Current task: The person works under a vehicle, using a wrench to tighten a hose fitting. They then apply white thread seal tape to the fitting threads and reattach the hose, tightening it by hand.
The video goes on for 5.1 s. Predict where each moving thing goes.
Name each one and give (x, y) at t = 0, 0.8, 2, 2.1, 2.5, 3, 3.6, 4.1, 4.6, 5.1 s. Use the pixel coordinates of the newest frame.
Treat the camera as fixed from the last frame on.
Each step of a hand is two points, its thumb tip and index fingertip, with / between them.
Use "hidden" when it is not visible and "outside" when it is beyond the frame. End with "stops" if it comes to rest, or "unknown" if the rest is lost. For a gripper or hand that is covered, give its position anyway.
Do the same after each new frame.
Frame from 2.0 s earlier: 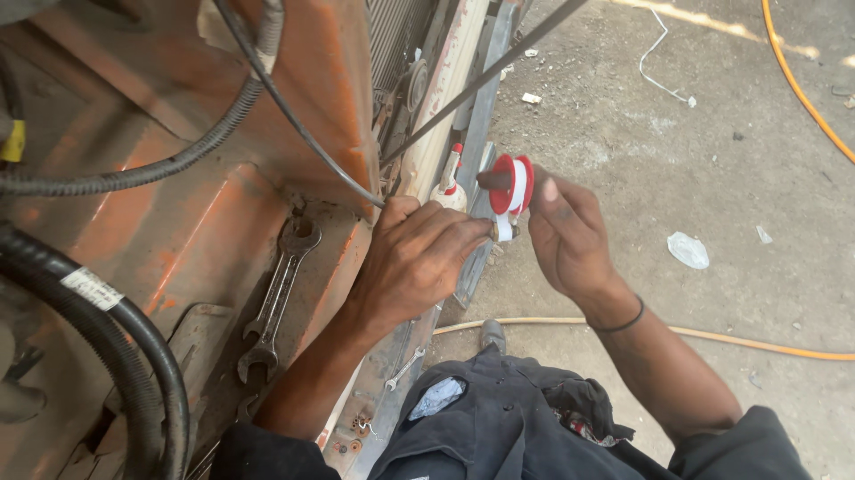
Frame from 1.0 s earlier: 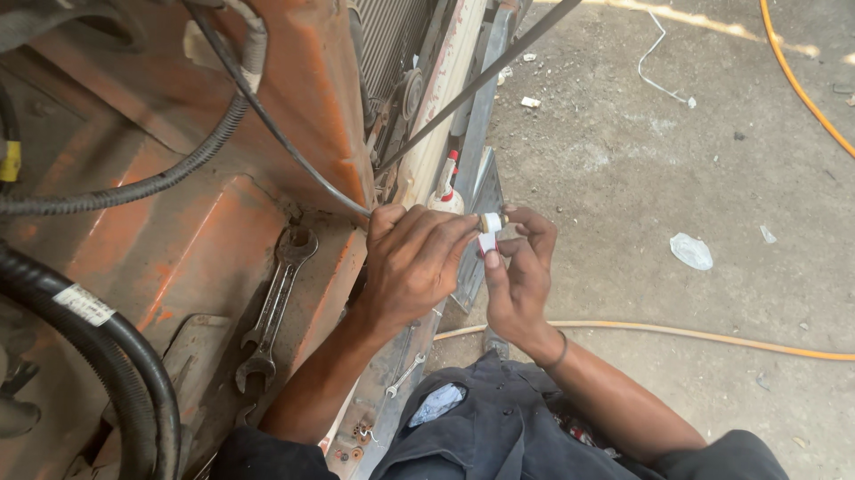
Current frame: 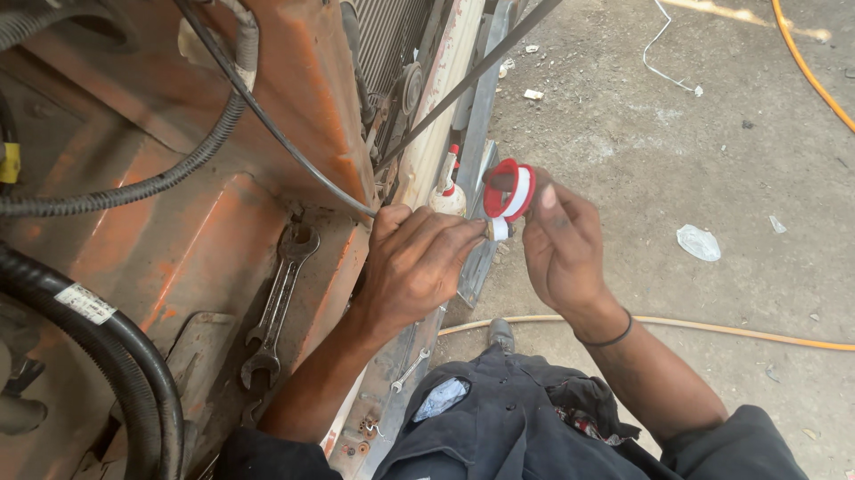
red spool of white thread seal tape: (510, 189) (501, 214) (491, 248) (492, 250) (495, 269) (493, 248) (489, 197) (486, 220) (491, 251) (486, 255)
thin black hose with threaded fitting: (294, 155) (280, 163) (285, 164) (285, 162) (284, 163) (292, 160) (293, 155) (289, 166) stops
left hand: (475, 241)/(476, 228) (464, 239)/(489, 206) (461, 235)/(478, 201) (458, 234)/(481, 203) (455, 231)/(480, 201) (453, 230)/(474, 202) (471, 246)/(474, 221) (460, 245)/(492, 215) (454, 242)/(485, 208) (475, 241)/(476, 213)
right hand: (547, 197)/(505, 177) (489, 245)/(496, 229) (490, 263)/(484, 262) (493, 267)/(485, 264) (497, 285)/(487, 277) (515, 257)/(496, 257) (524, 221)/(485, 197) (492, 243)/(492, 242) (492, 259)/(482, 258) (483, 252)/(474, 250)

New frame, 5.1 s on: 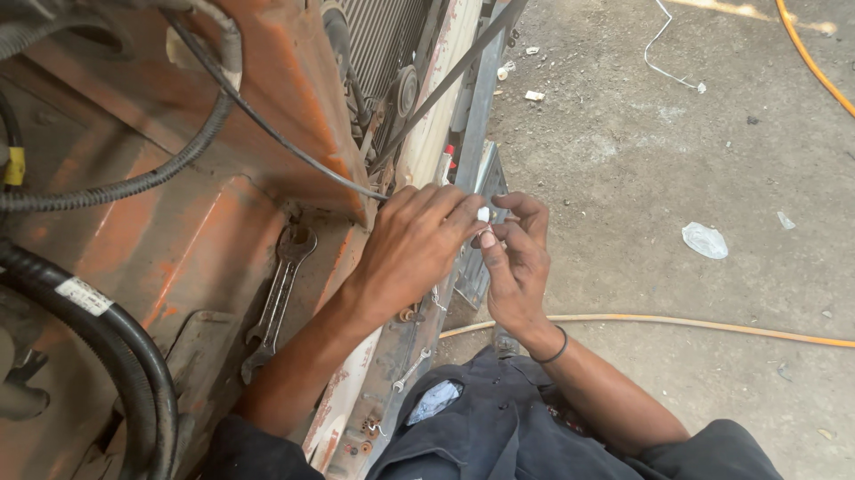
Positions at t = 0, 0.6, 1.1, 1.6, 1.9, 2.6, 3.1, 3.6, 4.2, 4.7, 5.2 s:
red spool of white thread seal tape: (486, 236) (486, 259) (307, 297) (326, 294) stops
thin black hose with threaded fitting: (294, 149) (315, 152) (403, 162) (362, 181) (333, 180) (334, 183) (332, 223) (306, 182) (300, 122) (253, 131) (215, 146)
left hand: (478, 225)/(479, 197) (472, 222)/(470, 202) (558, 283)/(553, 248) (506, 304)/(503, 235) (499, 279)/(501, 215) (454, 271)/(496, 224) (459, 325)/(436, 280) (357, 376)/(308, 372) (194, 271)/(182, 259) (166, 252)/(159, 239) (147, 265)/(127, 259)
right hand: (485, 238)/(477, 236) (485, 285)/(484, 270) (346, 292)/(337, 283) (554, 292)/(533, 246) (499, 260)/(506, 247) (495, 246)/(489, 278) (461, 332)/(472, 295) (297, 358)/(265, 355) (221, 247)/(198, 242) (259, 175)/(259, 168) (210, 177)/(195, 167)

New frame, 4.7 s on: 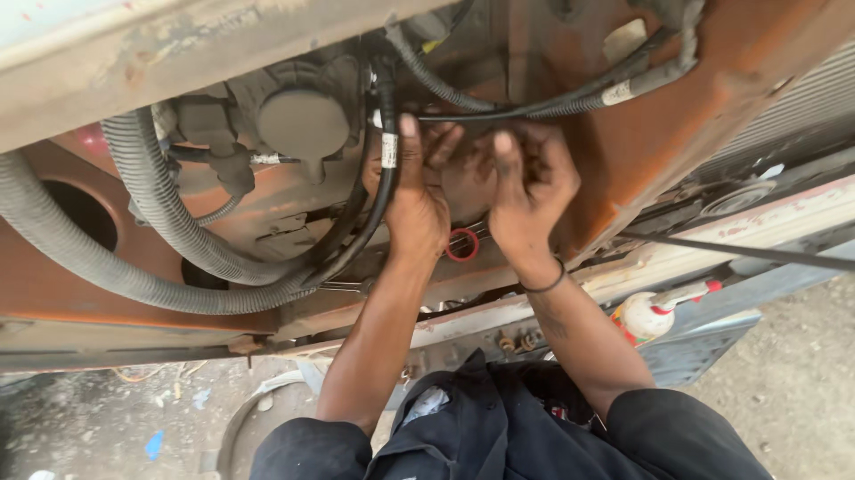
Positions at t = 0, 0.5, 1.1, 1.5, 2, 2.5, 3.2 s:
thin black hose with threaded fitting: (534, 107) (503, 92) (512, 96) (508, 102) (526, 95) (539, 88) (556, 79)
left hand: (411, 125)/(415, 113) (395, 120)/(390, 106) (396, 117)/(392, 107) (396, 129)/(393, 108) (412, 278)/(416, 260) (313, 360)/(295, 326) outside
right hand: (504, 135)/(508, 130) (478, 107)/(477, 91) (471, 118)/(469, 106) (435, 129)/(434, 115) (419, 108)/(411, 95) stops

